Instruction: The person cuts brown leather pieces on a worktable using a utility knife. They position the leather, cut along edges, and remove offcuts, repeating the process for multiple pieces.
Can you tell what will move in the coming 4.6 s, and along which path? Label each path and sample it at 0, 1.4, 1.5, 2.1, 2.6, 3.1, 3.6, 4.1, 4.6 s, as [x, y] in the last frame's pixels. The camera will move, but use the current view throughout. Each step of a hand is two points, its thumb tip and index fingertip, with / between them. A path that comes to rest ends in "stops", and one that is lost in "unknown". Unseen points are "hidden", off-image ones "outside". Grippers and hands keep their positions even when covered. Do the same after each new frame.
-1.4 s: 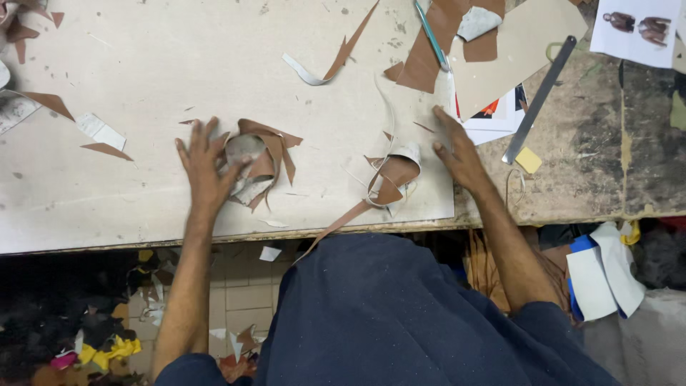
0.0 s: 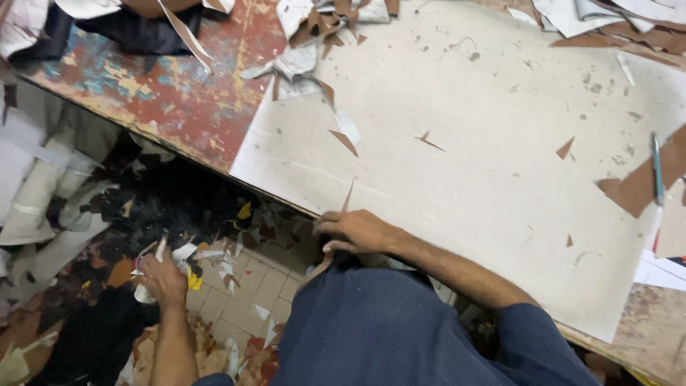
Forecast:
curled brown leather offcut with long tail: [327, 255] [76, 74] [81, 75] [97, 83] [97, 83] [97, 83] hidden hidden hidden
brown leather piece with square end: hidden hidden hidden hidden [291, 69] [409, 210] [549, 208] [552, 199] [544, 197]
left hand: [176, 269]/[164, 248] [46, 76]/[1, 63] [88, 90]/[28, 66] [277, 8]/outside [298, 110]/[300, 110] [385, 180]/[371, 168] [457, 168]/[447, 160] [426, 156]/[414, 164] [421, 160]/[413, 160]
right hand: [328, 238]/[323, 229] [215, 37]/[193, 19] [215, 34]/[200, 18] [294, 137]/[286, 120] [303, 129]/[311, 87] [461, 280]/[461, 257] [536, 224]/[553, 197] [473, 208]/[508, 168] [457, 207]/[503, 170]

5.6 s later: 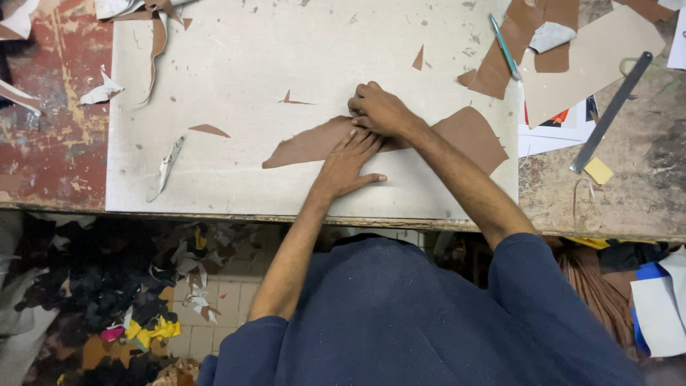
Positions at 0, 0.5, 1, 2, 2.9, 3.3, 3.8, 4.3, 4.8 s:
teal utility knife: [504, 47] [504, 47] [504, 47] [502, 21] [355, 148] [413, 125] [395, 127] [374, 118] [353, 109]
left hand: [390, 180]/[381, 135] [390, 182]/[379, 135] [369, 148]/[375, 130] [301, 174]/[290, 150] [290, 173]/[297, 150] [290, 176]/[297, 149] [315, 156]/[314, 141] [368, 110]/[364, 107] [290, 145]/[282, 135]
right hand: [353, 123]/[356, 113] [369, 124]/[369, 119] [391, 77]/[390, 68] [504, 26]/[511, 17] [317, 169]/[307, 163] [377, 148]/[367, 145] [399, 135]/[397, 124] [395, 159]/[390, 136] [316, 120]/[309, 114]

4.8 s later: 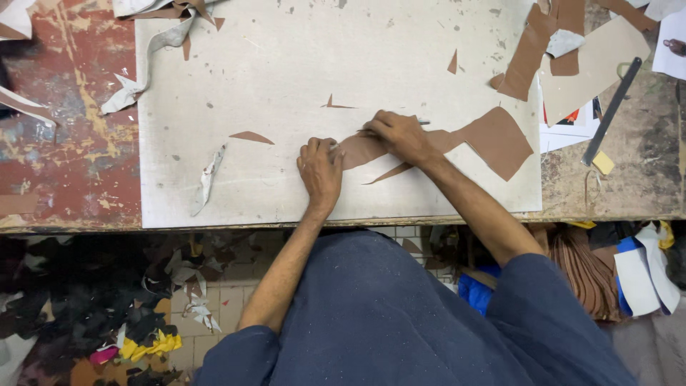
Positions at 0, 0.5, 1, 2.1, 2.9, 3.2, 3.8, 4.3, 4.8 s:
teal utility knife: [416, 123] [414, 119] [424, 132] [389, 139] [566, 57] [625, 41] [548, 74] stops
brown leather piece with square end: [461, 137] [461, 137] [461, 137] [461, 137] [538, 130] [545, 129] [355, 144] [252, 218] [78, 269]
rectangular brown leather cutout: [357, 150] [360, 151] [380, 140] [374, 140] [547, 61] [588, 59] [579, 42] stops
left hand: [341, 155]/[332, 145] [340, 151]/[334, 154] [331, 152]/[328, 150] [329, 175]/[319, 162] [494, 138]/[487, 127] [470, 128]/[464, 119] [302, 130]/[287, 119] [198, 257]/[196, 244] [113, 265]/[81, 264]
right hand: [373, 132]/[367, 126] [377, 138]/[366, 131] [427, 138]/[427, 129] [393, 140]/[389, 134] [559, 59]/[568, 61] [615, 45]/[637, 36] [455, 134]/[474, 88] [370, 112]/[379, 59] [181, 43]/[159, 17]

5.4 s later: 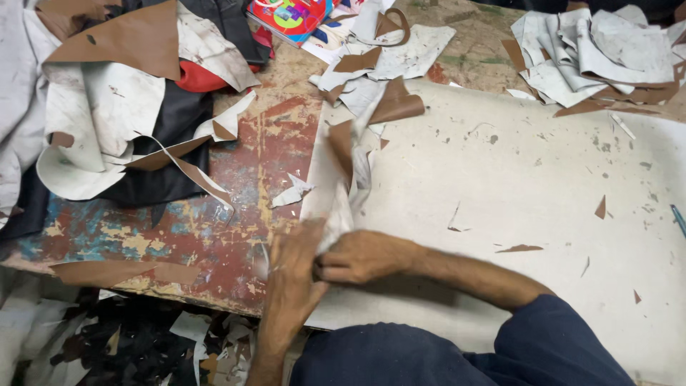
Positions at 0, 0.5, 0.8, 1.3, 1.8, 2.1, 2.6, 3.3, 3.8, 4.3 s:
teal utility knife: [679, 220] [679, 220] [679, 220] [679, 220] [679, 220] [679, 220] [679, 220] [679, 220] outside [469, 257]
long tapered brown leather piece: [339, 209] [436, 247] [580, 302] outside [663, 323] [631, 307] [665, 287] [618, 332] stops
crumpled brown and white leather piece: [354, 155] [389, 200] [415, 208] stops
left hand: [328, 271]/[316, 232] [367, 251]/[376, 245] [403, 265]/[399, 260] [614, 380]/[602, 359] [578, 247]/[588, 220] [495, 267]/[482, 263] [516, 219]/[504, 225] [605, 376]/[581, 316] [472, 299]/[454, 264] [455, 263]/[471, 240]
right hand: [334, 263]/[330, 257] [460, 226]/[455, 213] [670, 231]/[658, 226] outside/[552, 348] [660, 314]/[660, 301] [675, 322]/[677, 313] outside [685, 268]/outside outside [481, 265]/[484, 260]

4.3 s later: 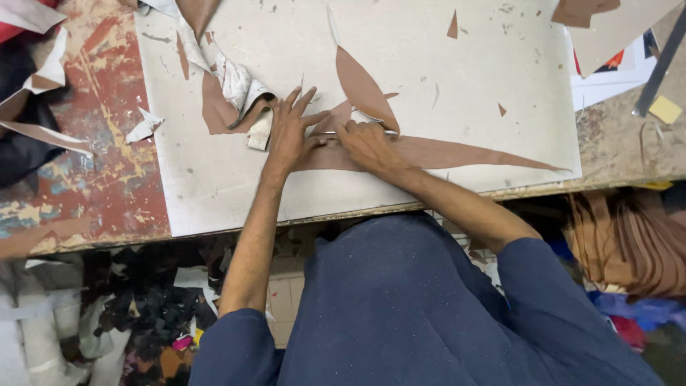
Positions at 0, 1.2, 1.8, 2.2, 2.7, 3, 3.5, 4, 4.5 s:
teal utility knife: [338, 133] [479, 154] [437, 164] [384, 196] [340, 171] [373, 180] [387, 140] [564, 69] [578, 85]
long tapered brown leather piece: [402, 152] [402, 152] [402, 152] [402, 152] [402, 152] [402, 152] [402, 152] [574, 166] [461, 203]
rectangular brown leather cutout: hidden hidden hidden hidden [373, 148] [373, 148] [369, 152] [583, 14] [583, 14]
leaf-shaped brown leather offcut: hidden [365, 82] [365, 82] [365, 82] [365, 82] [366, 92] [384, 57] [460, 152] [442, 211]
left hand: [321, 144]/[326, 114] [307, 150]/[326, 111] [426, 138]/[419, 113] [362, 114]/[372, 100] [343, 116]/[351, 104] [353, 131]/[358, 96] [333, 67]/[328, 50] [487, 172]/[495, 155] [412, 221]/[402, 212]
right hand: [347, 137]/[349, 131] [455, 154]/[459, 154] [428, 182]/[432, 183] [375, 204]/[383, 207] [324, 186]/[330, 182] [362, 186]/[363, 180] [414, 148]/[415, 133] [601, 70]/[622, 59] [470, 195]/[466, 153]

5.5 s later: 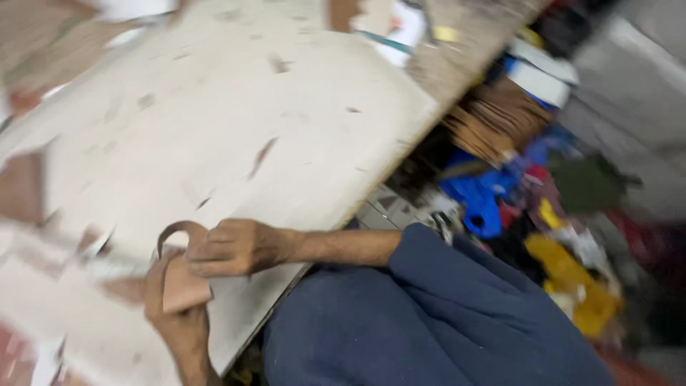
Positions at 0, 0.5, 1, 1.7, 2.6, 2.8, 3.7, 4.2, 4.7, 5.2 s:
long tapered brown leather piece: [184, 273] [349, 83] hidden hidden hidden hidden hidden hidden hidden hidden
folded banknotes: hidden hidden hidden [547, 63] [557, 124] [572, 138] [586, 123] outside outside outside
white and blue leather sheet: [544, 62] [544, 62] [544, 62] [537, 19] [540, 54] stops
left hand: [199, 268]/[179, 256] [288, 145]/[277, 109] [515, 128]/[521, 112] [544, 4]/outside [526, 130]/[518, 121] [521, 190]/[509, 197] [505, 139]/[499, 131] outside outside [607, 65]/[621, 47]
right hand: [214, 256]/[200, 259] [442, 261]/[444, 246] [529, 134]/[542, 126] [520, 114]/[524, 100] [557, 124]/[554, 119] [571, 142]/[568, 136] [587, 127]/[583, 119] outside outside outside

